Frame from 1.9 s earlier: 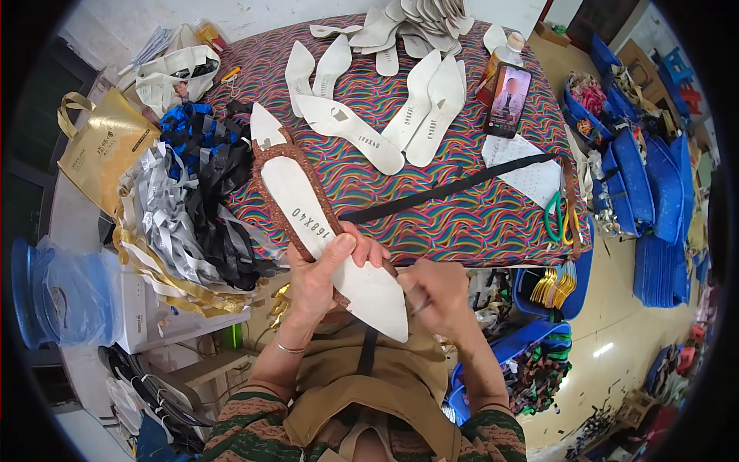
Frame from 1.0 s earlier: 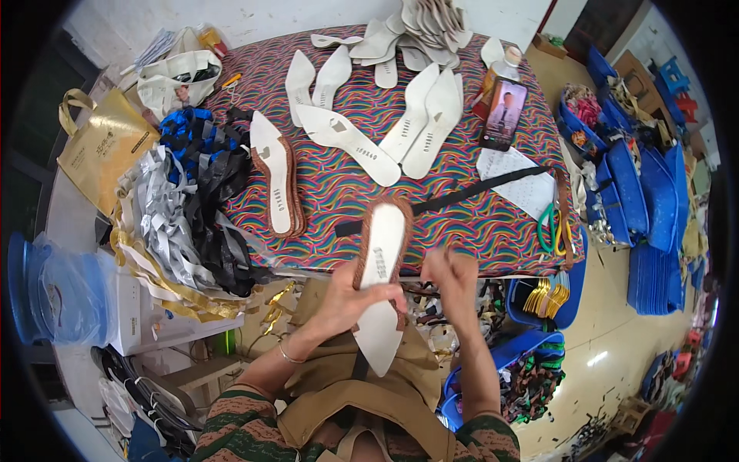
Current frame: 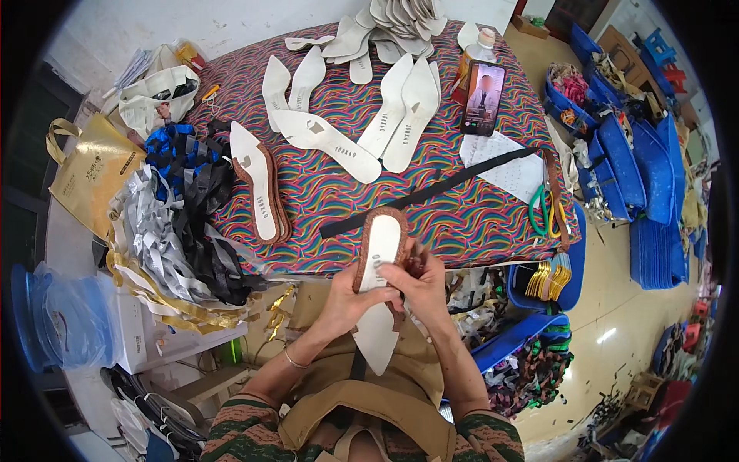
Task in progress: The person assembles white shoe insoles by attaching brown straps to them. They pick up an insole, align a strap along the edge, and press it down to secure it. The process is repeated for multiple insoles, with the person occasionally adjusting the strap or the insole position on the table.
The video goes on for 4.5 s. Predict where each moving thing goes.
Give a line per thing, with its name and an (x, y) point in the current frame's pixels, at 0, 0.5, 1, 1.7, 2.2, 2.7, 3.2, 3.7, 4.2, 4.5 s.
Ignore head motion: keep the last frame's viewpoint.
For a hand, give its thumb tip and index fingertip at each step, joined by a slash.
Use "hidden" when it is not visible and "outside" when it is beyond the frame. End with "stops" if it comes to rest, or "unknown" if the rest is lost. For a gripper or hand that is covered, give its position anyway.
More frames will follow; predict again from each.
white insole with brown trim: (378, 286) (384, 288) (379, 296) (287, 207) (250, 169) (253, 165) (255, 176) stops
long brown strap with black backing: (434, 191) (434, 191) (434, 191) (434, 191) (428, 190) (431, 203) (431, 209) (438, 202) (452, 194) (429, 209)
small thread snips: (416, 259) (445, 212) (437, 227) (393, 233) (365, 227) (376, 228) (401, 234) (415, 230) (435, 193) (440, 201)
left hand: (393, 289)/(393, 270) (374, 252)/(421, 265) (380, 262)/(411, 281) (291, 232)/(296, 235) (280, 197)/(244, 174) (270, 212)/(244, 174) (360, 202)/(370, 194) (373, 204)/(379, 203) (320, 141)/(306, 141) (314, 136)/(295, 133)
right hand: (388, 266)/(386, 245) (421, 204)/(415, 217) (406, 227)/(411, 238) (377, 235)/(372, 256) (373, 230)/(366, 209) (372, 233)/(369, 215) (379, 223)/(374, 215) (395, 221)/(394, 212) (416, 196)/(412, 199) (456, 234)/(458, 226)

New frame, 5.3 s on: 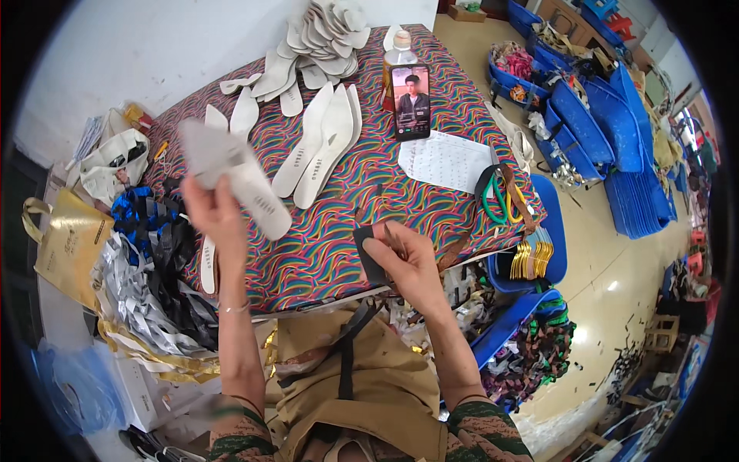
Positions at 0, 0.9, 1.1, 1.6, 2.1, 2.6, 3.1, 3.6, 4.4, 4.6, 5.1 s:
white insole with torn patch: (237, 179) (308, 302) (311, 305) (322, 299) (322, 258) (328, 228) (303, 215) (322, 239) (312, 252) (270, 225) (272, 233)
long brown strap with black backing: (375, 263) (364, 282) (365, 283) (435, 264) (418, 274) (437, 255) (433, 256) (443, 252) (439, 253) (429, 249) (404, 252)
small thread snips: (394, 243) (385, 287) (380, 290) (384, 270) (385, 309) (374, 284) (346, 312) (366, 257) (348, 264) (337, 315) (377, 310)
left hand: (223, 178)/(205, 163) (314, 286)/(318, 273) (321, 288)/(324, 278) (334, 282)/(337, 273) (316, 226)/(335, 223) (328, 230)/(346, 223) (313, 237)/(330, 242) (353, 276)/(355, 269) (340, 287)/(338, 273) (294, 242)/(292, 232) (268, 220)/(281, 213)
right hand: (374, 240)/(372, 242) (356, 283)/(353, 271) (353, 285)/(349, 274) (353, 282)/(355, 285) (367, 308)/(363, 290) (361, 280)/(359, 261) (345, 298)/(342, 277) (346, 259)/(348, 255) (332, 264)/(337, 243) (336, 304)/(337, 281) (358, 300)/(353, 280)

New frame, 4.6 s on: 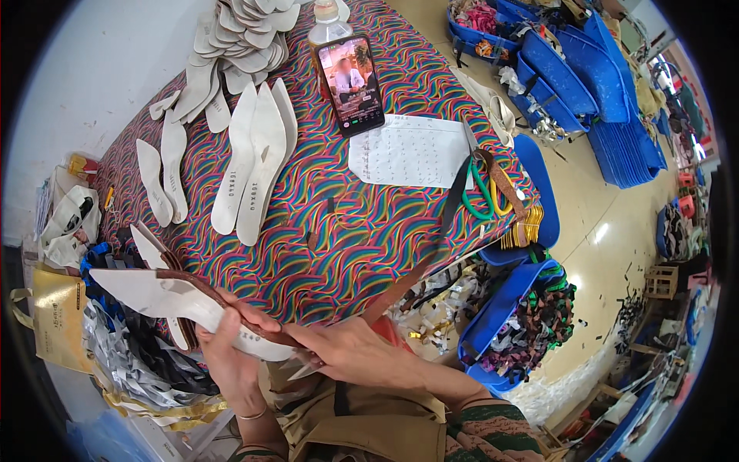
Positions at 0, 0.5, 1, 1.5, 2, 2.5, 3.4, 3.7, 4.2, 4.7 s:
white insole with torn patch: (199, 306) (205, 317) (233, 361) (294, 383) (279, 408) (275, 403) (253, 367) (244, 358) (199, 328) (230, 314)
long brown strap with black backing: (393, 296) (354, 318) (358, 335) (355, 364) (384, 391) (328, 412) (322, 390) (320, 375) (360, 342) (333, 231)
small thread snips: (306, 370) (347, 359) (370, 348) (357, 379) (397, 378) (351, 380) (364, 371) (361, 374) (472, 313) hidden
left hand: (234, 309)/(232, 294) (198, 294)/(208, 284) (267, 368)/(280, 352) (304, 405)/(298, 371) (292, 407)/(292, 388) (244, 367)/(270, 351) (279, 368)/(287, 352) (266, 353)/(276, 340) (181, 300)/(194, 300) (203, 292)/(212, 289)
right hand: (304, 356)/(297, 332) (325, 349)/(313, 332) (337, 347)/(330, 339) (336, 390)/(324, 377) (352, 390)/(353, 382) (315, 390)/(312, 383) (336, 375)/(311, 356) (355, 360)/(336, 350) (452, 329)/(450, 319) (458, 136)/(458, 118)

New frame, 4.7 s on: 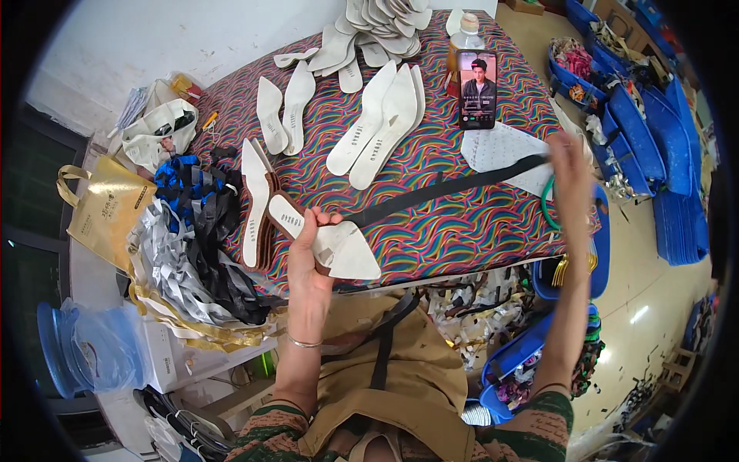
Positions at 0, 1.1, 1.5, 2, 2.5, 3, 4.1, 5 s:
white insole with torn patch: (323, 239) (332, 264) (323, 260) (335, 262) (362, 272) (392, 310) (403, 306) (392, 278)
small thread snips: hidden hidden (413, 288) (424, 298) (432, 308) hidden (469, 244) (466, 156)
left hand: (307, 211)/(316, 212) (317, 237)/(330, 234) (336, 250)/(348, 245) (358, 265)/(362, 253) (377, 281)/(384, 269) (410, 322)/(415, 320) (422, 315)/(427, 310) (410, 283)/(411, 279)
right hand: (553, 146)/(554, 135) (397, 262)/(389, 264) (408, 283)/(406, 267) (393, 290)/(404, 298) (408, 302)/(410, 306) (414, 250)/(424, 265) (439, 243)/(429, 240) (471, 156)/(467, 134)

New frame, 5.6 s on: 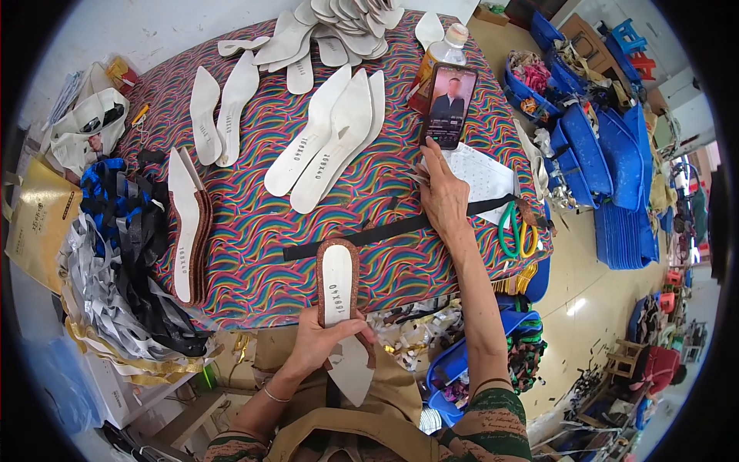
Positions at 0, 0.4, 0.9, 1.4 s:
white insole with torn patch: (343, 320) (339, 320) (353, 328) (365, 327)
small thread snips: (420, 177) (417, 202) (392, 245) (423, 281)
left hand: (361, 322)/(362, 320) (356, 324)/(359, 322) (322, 335)/(366, 342) (355, 329)/(388, 315)
right hand: (426, 178)/(425, 149) (423, 197)/(424, 167) (375, 249)/(354, 253) (382, 279)/(376, 281)

